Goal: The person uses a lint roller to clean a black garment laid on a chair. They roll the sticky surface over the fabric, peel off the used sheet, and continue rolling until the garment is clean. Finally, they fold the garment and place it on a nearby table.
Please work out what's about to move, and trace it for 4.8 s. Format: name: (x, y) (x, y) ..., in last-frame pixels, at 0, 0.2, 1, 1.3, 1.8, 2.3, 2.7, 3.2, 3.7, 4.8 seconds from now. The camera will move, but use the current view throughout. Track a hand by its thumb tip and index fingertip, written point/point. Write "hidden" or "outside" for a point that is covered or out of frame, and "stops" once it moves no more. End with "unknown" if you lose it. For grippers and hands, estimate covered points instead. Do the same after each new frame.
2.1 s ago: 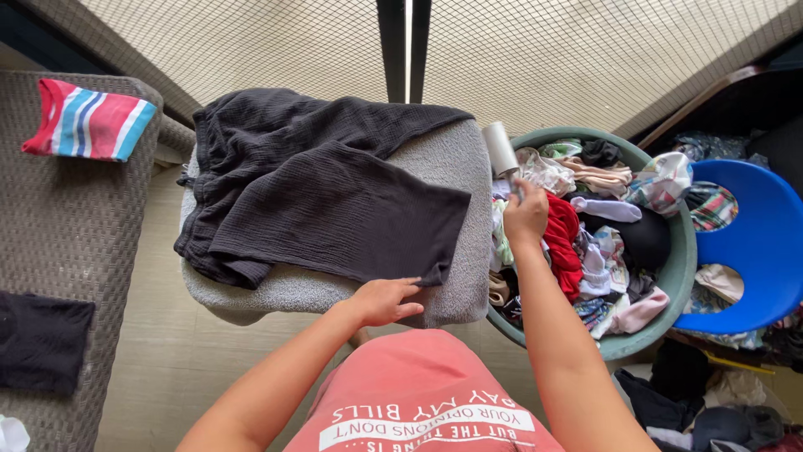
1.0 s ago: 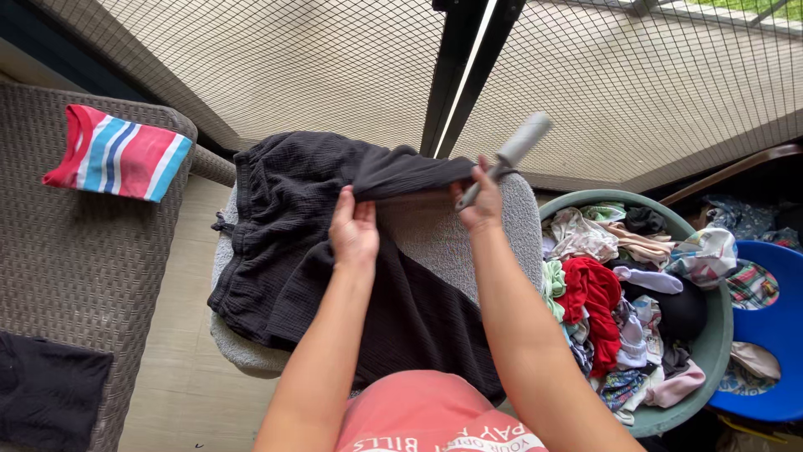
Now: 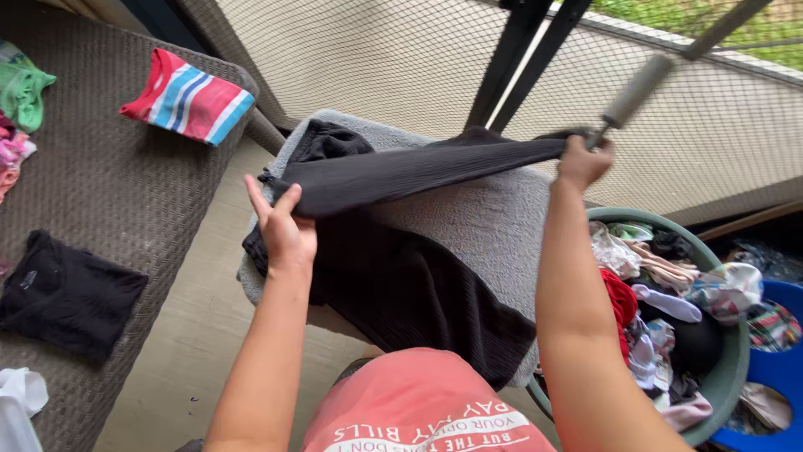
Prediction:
white lint roller with grey handle: (624, 108) (623, 219) (518, 267) (601, 199) (536, 204) (477, 253) (506, 204) (522, 154) (440, 206) (505, 194)
left hand: (296, 190)/(253, 172) (285, 208)/(256, 182) (474, 373)/(504, 333) (478, 376)/(504, 328) (468, 383)/(496, 329) (457, 367)/(468, 307) (451, 356)/(453, 296) (444, 355)/(448, 297) (413, 347)/(429, 293) (377, 278)/(383, 268)
right hand: (576, 136)/(589, 135) (569, 243)/(591, 238) (546, 294)/(535, 279) (604, 241)/(611, 220) (558, 229)/(548, 221) (506, 272)/(497, 262) (530, 229)/(527, 222) (532, 187)/(532, 177) (468, 223)/(462, 216) (508, 228)/(524, 208)

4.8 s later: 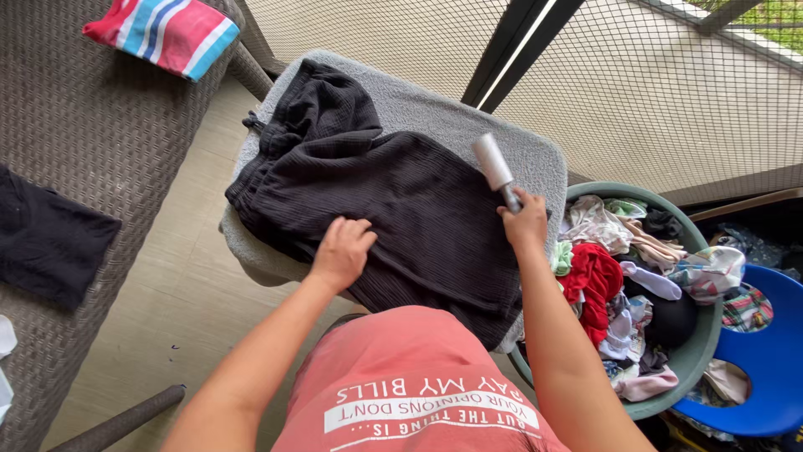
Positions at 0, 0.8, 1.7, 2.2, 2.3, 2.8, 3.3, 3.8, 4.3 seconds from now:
white lint roller with grey handle: (499, 176) (631, 219) (495, 271) (590, 188) (505, 225) (555, 138) (461, 172) (407, 213) (449, 128)
black drawstring pants: (376, 201) (396, 199) (402, 196) stops
left hand: (365, 246)/(372, 236) (456, 309)/(463, 302) (441, 327)/(459, 281) (439, 333)/(456, 283) (433, 322)/(446, 271) (422, 320)/(434, 268) (401, 310)/(416, 257) (378, 271)/(387, 232) (381, 258)/(387, 238)
right hand: (499, 209)/(516, 191) (619, 246)/(637, 249) (524, 299)/(516, 284) (583, 222)/(581, 216) (530, 253)/(526, 253) (556, 170)/(563, 151) (482, 200)/(475, 181) (434, 233)/(421, 216) (463, 153)/(461, 150)

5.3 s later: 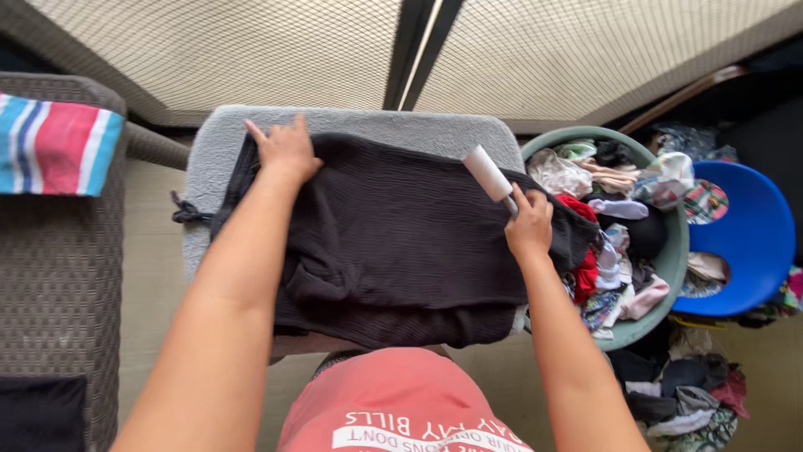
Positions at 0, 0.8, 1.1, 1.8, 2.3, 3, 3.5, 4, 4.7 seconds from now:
white lint roller with grey handle: (496, 186) (513, 260) (473, 203) (758, 23) (561, 248) (404, 214) (376, 269) (368, 244) (326, 270)
black drawstring pants: (383, 239) (322, 289) (334, 260) (398, 83) (386, 189) (374, 192) stops
left hand: (321, 159)/(304, 113) (28, 329)/outside (135, 256)/(125, 245) (105, 21)/(71, 4) (257, 291)/(257, 276) (370, 336)/(373, 282) (363, 335)/(373, 292) (360, 333)/(373, 290) (368, 329)/(376, 295)
right hand: (515, 215)/(513, 187) (520, 302)/(515, 289) (472, 239)/(484, 225) (689, 83)/(709, 76) (564, 274)/(569, 262) (435, 233)/(421, 224) (411, 276)/(397, 270) (407, 253)/(395, 251) (369, 261)/(348, 259)

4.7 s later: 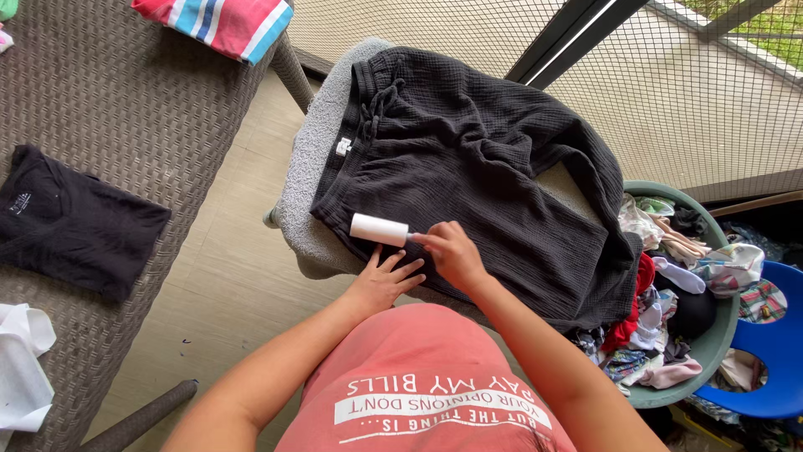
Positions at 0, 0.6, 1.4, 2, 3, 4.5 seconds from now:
white lint roller with grey handle: (394, 234) (472, 260) (499, 297) (610, 316) (604, 253) (523, 257)
black drawstring pants: (467, 176) (467, 176) (467, 176) (471, 193) (474, 180) (477, 182)
left hand: (403, 305)/(423, 277) (429, 301)/(454, 280) (440, 291)/(442, 291) (434, 275)/(435, 272) (340, 185)/(328, 182) (455, 333)/(476, 289)
right hand: (434, 241)/(417, 230) (491, 289)/(488, 274) (527, 320)/(522, 305) (575, 318)/(573, 307) (561, 273)/(561, 261) (540, 290)/(533, 268)

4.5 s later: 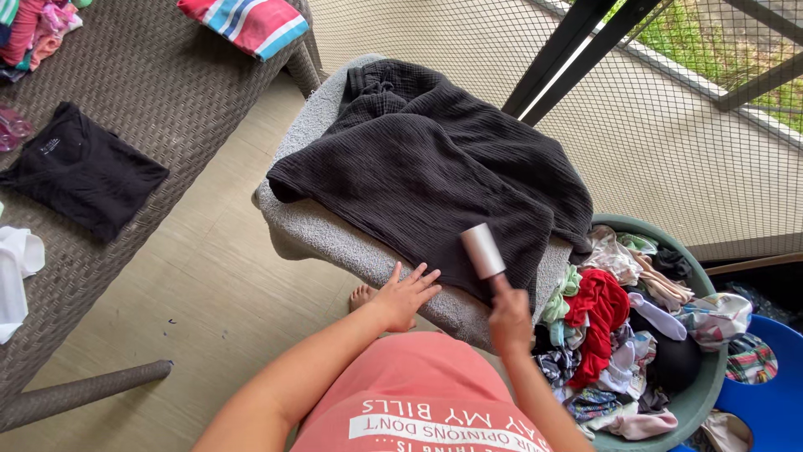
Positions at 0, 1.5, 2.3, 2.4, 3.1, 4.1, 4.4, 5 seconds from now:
white lint roller with grey handle: (489, 265) (594, 220) (475, 273) (471, 274) (461, 272) (580, 194) (437, 232) (453, 239)
left hand: (411, 326)/(438, 287) (419, 317)/(444, 292) (426, 309)/(445, 290) (425, 309)/(445, 289) (428, 319)/(446, 294) (405, 305)/(432, 266) (400, 299)/(425, 263) (400, 285)/(424, 261)
right hand: (501, 299)/(498, 276) (580, 253)/(589, 239) (497, 303)/(491, 287) (495, 302)/(487, 285) (480, 301)/(476, 285) (566, 228)/(573, 217) (459, 259)/(453, 243) (464, 270)/(463, 254)

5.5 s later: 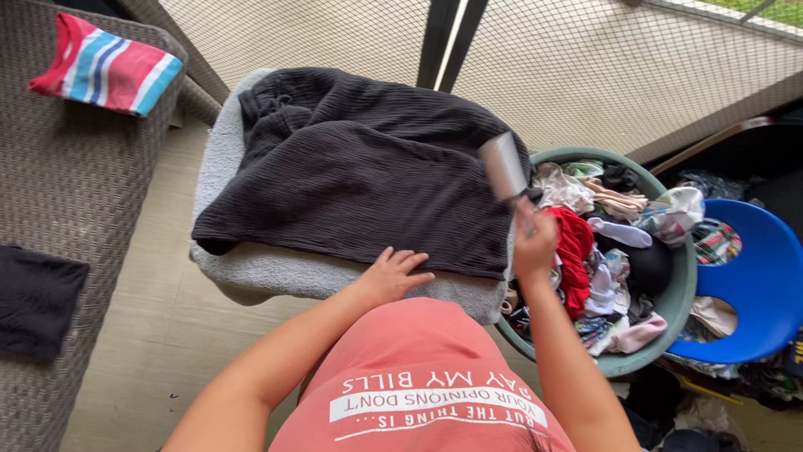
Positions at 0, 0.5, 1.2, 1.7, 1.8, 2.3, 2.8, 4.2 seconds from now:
white lint roller with grey handle: (509, 182) (549, 177) (500, 153) (503, 169) (488, 190) (561, 136) (438, 238) (548, 181)
black drawstring pants: (364, 173) (364, 173) (379, 179) (354, 176) (349, 175) (356, 186) (340, 203) (344, 202)
left hand: (411, 302)/(429, 272) (442, 302)/(446, 263) (404, 263)/(405, 254) (442, 226)/(445, 243) (422, 185)/(439, 210) (333, 73)/(303, 36) (242, 208)/(186, 195) (449, 320)/(469, 282)
right hand: (521, 218)/(522, 204) (551, 205)/(555, 194) (512, 185)/(511, 168) (501, 204)/(497, 195) (484, 229)/(478, 220) (554, 161)/(558, 162) (443, 272)/(445, 270) (558, 215)/(558, 207)

